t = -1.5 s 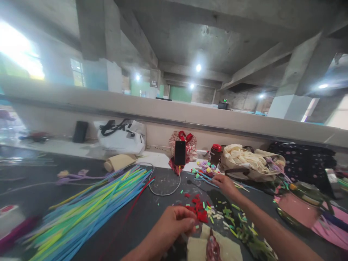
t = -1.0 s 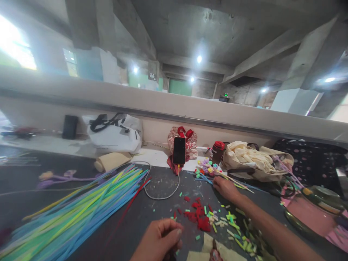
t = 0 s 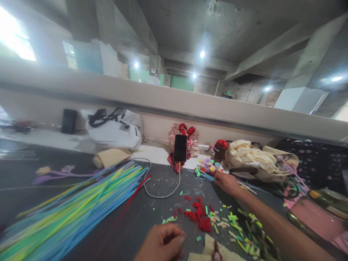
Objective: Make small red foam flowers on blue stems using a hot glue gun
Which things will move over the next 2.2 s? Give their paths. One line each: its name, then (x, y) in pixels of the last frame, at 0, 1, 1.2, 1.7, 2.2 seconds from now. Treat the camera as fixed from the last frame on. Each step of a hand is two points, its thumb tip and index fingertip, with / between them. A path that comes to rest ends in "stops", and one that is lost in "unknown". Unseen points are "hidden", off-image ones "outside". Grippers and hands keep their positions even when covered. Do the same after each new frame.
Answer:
bunch of two red and green flowers on blue stems: hidden (120, 168) (126, 175) (134, 182) (134, 187)
left hand: (187, 237)/(186, 245) (125, 176)/(142, 170) (127, 185)/(141, 177) (130, 191)/(147, 189) (125, 196)/(144, 192)
right hand: (214, 181)/(215, 180) (128, 211)/(131, 212) (127, 215)/(127, 219) (136, 224)/(133, 236) (127, 236)/(128, 245)

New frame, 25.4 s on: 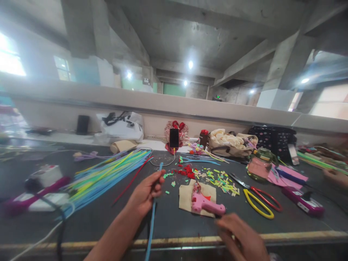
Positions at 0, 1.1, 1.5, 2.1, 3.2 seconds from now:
pink hot glue gun: (203, 202) (232, 177) (226, 183) (224, 206) (212, 209)
blue pipe cleaner stem: (154, 207) (180, 199) (161, 215) (176, 221) (173, 228)
left hand: (162, 175)/(165, 175) (185, 196)/(187, 205) (176, 185)/(178, 188) (182, 193)/(179, 199) (182, 199)/(179, 204)

